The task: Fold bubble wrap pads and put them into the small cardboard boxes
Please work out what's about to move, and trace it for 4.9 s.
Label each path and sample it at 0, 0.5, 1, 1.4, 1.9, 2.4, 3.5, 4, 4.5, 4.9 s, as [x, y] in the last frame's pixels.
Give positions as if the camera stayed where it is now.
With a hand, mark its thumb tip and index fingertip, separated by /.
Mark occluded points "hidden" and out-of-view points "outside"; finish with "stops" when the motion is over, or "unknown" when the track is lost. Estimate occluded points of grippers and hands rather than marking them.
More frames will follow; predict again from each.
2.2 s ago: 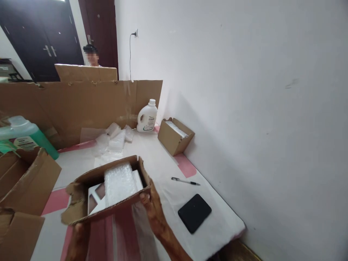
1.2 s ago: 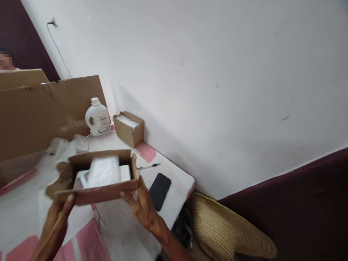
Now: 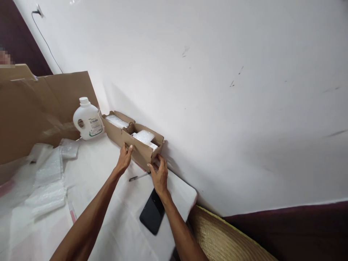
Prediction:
black smartphone: [152, 212] [151, 212] [160, 207] [168, 195] [172, 195] hidden [163, 209] stops
pen: [140, 176] [150, 178] [162, 180] [166, 179] [167, 181] hidden [165, 189] stops
bubble wrap sheet: [48, 201] [48, 201] [48, 201] [48, 201] [48, 201] [48, 201] [48, 201] [47, 204] [78, 189] [107, 192]
right hand: [151, 163]/[157, 154] [152, 195]/[160, 185] [159, 192]/[168, 187] [169, 184]/[177, 181] [176, 186]/[182, 182] outside outside [44, 220]/[40, 215] [82, 177]/[91, 184] [103, 192]/[108, 184]

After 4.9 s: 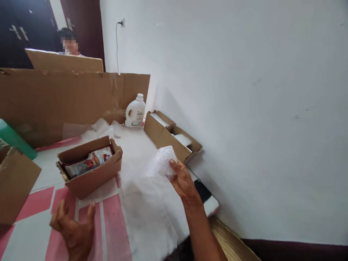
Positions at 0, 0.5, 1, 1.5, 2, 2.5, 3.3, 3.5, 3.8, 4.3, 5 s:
bubble wrap sheet: [158, 164] [126, 208] [113, 239] [107, 258] [115, 209] [123, 213] [115, 220] [109, 223] [112, 224] [112, 221] [113, 215]
left hand: [98, 201]/[65, 194] [107, 228]/[107, 219] [87, 229]/[77, 240] [49, 243]/[54, 228] outside/[59, 248] [123, 228]/[130, 229] [113, 217]/[114, 199] [107, 220]/[104, 199] [82, 235]/[72, 213] outside/[88, 250] [76, 231]/[73, 234]
right hand: [168, 159]/[165, 158] [157, 185]/[155, 188] [147, 208]/[154, 215] [144, 196]/[150, 216] [138, 194]/[145, 207] [144, 194]/[150, 209] [109, 220]/[114, 198] [113, 220]/[120, 194] [136, 205]/[142, 185] [143, 239]/[138, 231] [147, 200]/[151, 208]

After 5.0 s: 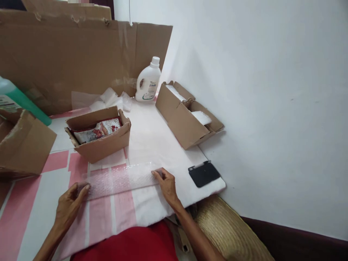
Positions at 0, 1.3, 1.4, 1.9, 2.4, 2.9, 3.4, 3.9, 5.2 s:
bubble wrap sheet: [121, 180] [119, 178] [119, 179] [122, 177] [127, 186] [145, 176] [143, 175] [146, 174] [147, 170]
left hand: [88, 188]/[87, 189] [121, 193]/[122, 177] [121, 194]/[121, 177] [90, 199]/[92, 190] [103, 214]/[105, 209] [136, 191]/[134, 176] [135, 182]/[133, 175] [140, 195]/[146, 179] [142, 165]/[140, 164]
right hand: [153, 171]/[156, 178] [111, 201]/[120, 172] [112, 203]/[120, 174] [131, 188]/[135, 173] [109, 202]/[111, 204] [152, 176]/[150, 184] [149, 171]/[151, 176] [143, 196]/[148, 179] [149, 169]/[154, 161]

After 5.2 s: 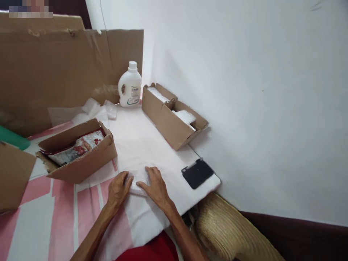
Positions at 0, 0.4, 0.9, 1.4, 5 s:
bubble wrap sheet: [138, 181] [134, 191] [72, 136] [88, 149] [147, 106]
left hand: [132, 177]/[130, 176] [127, 189]/[126, 182] [50, 139]/[53, 145] [74, 145]/[70, 140] [126, 137]/[126, 134]
right hand: [140, 180]/[144, 171] [135, 186]/[138, 186] [70, 130]/[80, 135] [95, 145]/[94, 139] [141, 145]/[142, 141]

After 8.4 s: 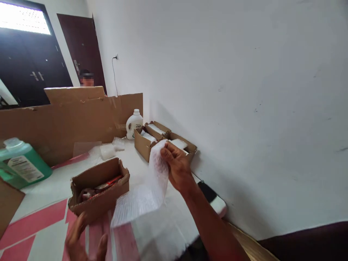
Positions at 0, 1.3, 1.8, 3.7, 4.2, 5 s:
bubble wrap sheet: [146, 190] [124, 237] outside [126, 239] [126, 239] [120, 244]
right hand: [160, 148]/[159, 153] outside/[143, 250] outside/[109, 253] unknown

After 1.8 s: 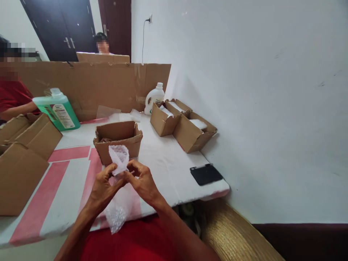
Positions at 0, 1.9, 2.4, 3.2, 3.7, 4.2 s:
bubble wrap sheet: [119, 185] [132, 179] [132, 179] [128, 180] [130, 177] [129, 171]

